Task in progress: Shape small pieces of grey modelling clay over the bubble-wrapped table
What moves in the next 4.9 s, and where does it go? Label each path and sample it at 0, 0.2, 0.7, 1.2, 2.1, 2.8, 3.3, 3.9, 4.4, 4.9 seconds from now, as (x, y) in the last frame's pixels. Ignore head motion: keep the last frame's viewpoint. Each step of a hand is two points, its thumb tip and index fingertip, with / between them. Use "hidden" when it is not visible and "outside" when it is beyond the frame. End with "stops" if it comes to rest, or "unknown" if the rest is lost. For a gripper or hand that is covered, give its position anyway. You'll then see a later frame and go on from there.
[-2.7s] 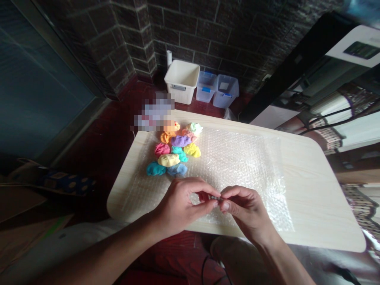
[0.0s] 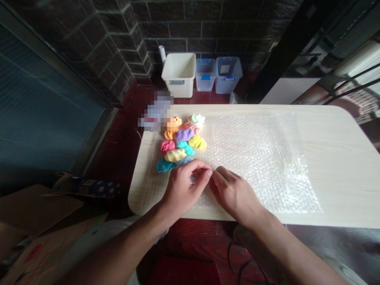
right hand: (212, 179)/(210, 184) (211, 180)/(207, 183) (214, 177)/(211, 183) (214, 177)/(211, 182) (223, 163)/(225, 166) (224, 162)/(226, 167) (230, 158)/(227, 164) (220, 179)/(215, 183) (215, 182)/(212, 186) (219, 183)/(218, 189)

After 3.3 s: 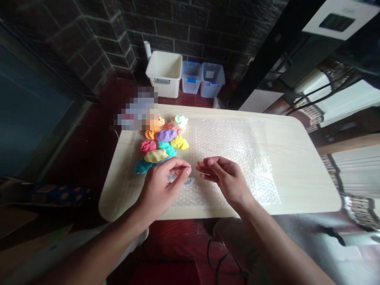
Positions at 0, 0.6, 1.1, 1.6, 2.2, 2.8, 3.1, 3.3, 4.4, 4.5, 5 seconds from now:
right hand: (208, 159)/(207, 164) (200, 179)/(195, 182) (196, 182)/(192, 186) (199, 182)/(198, 188) (205, 165)/(207, 177) (201, 177)/(198, 182) (199, 180)/(192, 184) (199, 181)/(194, 186) (205, 166)/(204, 170) (205, 166)/(204, 170) (208, 169)/(210, 174)

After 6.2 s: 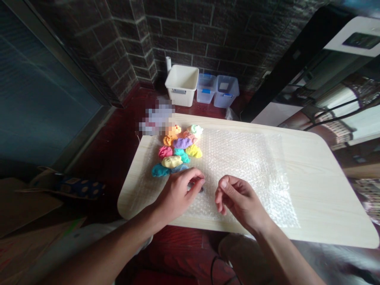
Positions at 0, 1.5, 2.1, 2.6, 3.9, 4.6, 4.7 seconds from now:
small grey clay piece: (204, 180) (211, 188) (211, 187) (213, 182) (206, 178) (208, 182) (208, 182)
left hand: (201, 181)/(203, 183) (209, 189)/(215, 188) (208, 189)/(214, 189) (210, 184)/(216, 182) (205, 181)/(209, 179) (207, 184)/(213, 182) (207, 184)/(213, 182)
right hand: (221, 182)/(221, 194) (223, 172)/(221, 185) (222, 177)/(218, 174) (218, 179)/(220, 184) (217, 193)/(220, 188) (217, 185)/(215, 179) (218, 184)/(215, 182)

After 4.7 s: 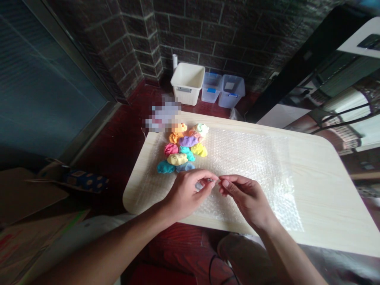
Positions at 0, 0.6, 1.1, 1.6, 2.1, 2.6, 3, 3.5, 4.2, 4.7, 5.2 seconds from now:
right hand: (224, 183)/(220, 181) (223, 185)/(223, 185) (226, 182)/(223, 185) (226, 180)/(226, 188) (224, 185)/(221, 178) (230, 184)/(231, 188) (232, 181)/(227, 183) (233, 177)/(226, 188) (231, 181)/(227, 182) (229, 180)/(226, 186) (222, 191)/(223, 187)

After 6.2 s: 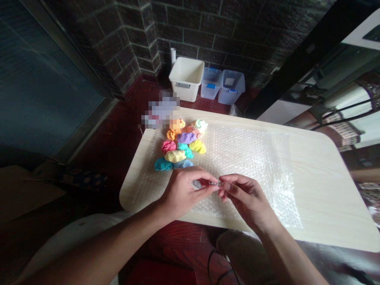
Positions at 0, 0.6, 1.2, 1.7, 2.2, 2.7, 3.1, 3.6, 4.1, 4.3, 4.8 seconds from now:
small grey clay piece: (217, 184) (217, 184) (218, 176) (207, 164) (205, 162) (205, 163) (204, 162) (204, 163) (208, 167) (216, 176) (216, 180)
left hand: (216, 186)/(219, 185) (216, 185)/(220, 185) (218, 176)/(219, 176) (208, 163)/(210, 169) (206, 162)/(208, 168) (206, 162)/(208, 169) (206, 162)/(207, 168) (206, 162)/(207, 168) (211, 167)/(212, 172) (218, 179)/(219, 178) (219, 179)/(221, 187)
right hand: (224, 186)/(221, 180) (223, 183)/(218, 181) (228, 176)/(221, 178) (208, 187)/(204, 189) (211, 187)/(205, 191) (211, 189)/(206, 192) (213, 188)/(207, 192) (214, 188)/(212, 194) (223, 177)/(221, 191) (221, 182)/(219, 182) (221, 187)/(214, 183)

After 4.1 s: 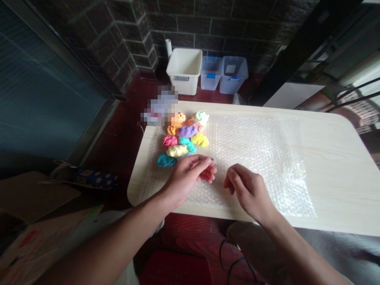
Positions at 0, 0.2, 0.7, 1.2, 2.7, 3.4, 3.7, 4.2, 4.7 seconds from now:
small grey clay piece: (212, 160) (220, 169) (221, 172) (217, 167) (205, 157) stops
left hand: (215, 159)/(216, 165) (223, 171)/(224, 171) (223, 171)/(227, 180) (220, 166)/(221, 173) (207, 153)/(210, 163) (206, 155)/(207, 157) stops
right hand: (228, 169)/(227, 183) (227, 174)/(225, 175) (226, 179)/(219, 175) (231, 168)/(230, 177) (227, 168)/(222, 171) (218, 180)/(213, 179) (218, 179)/(213, 182) (220, 177)/(221, 181) (227, 172)/(231, 173)

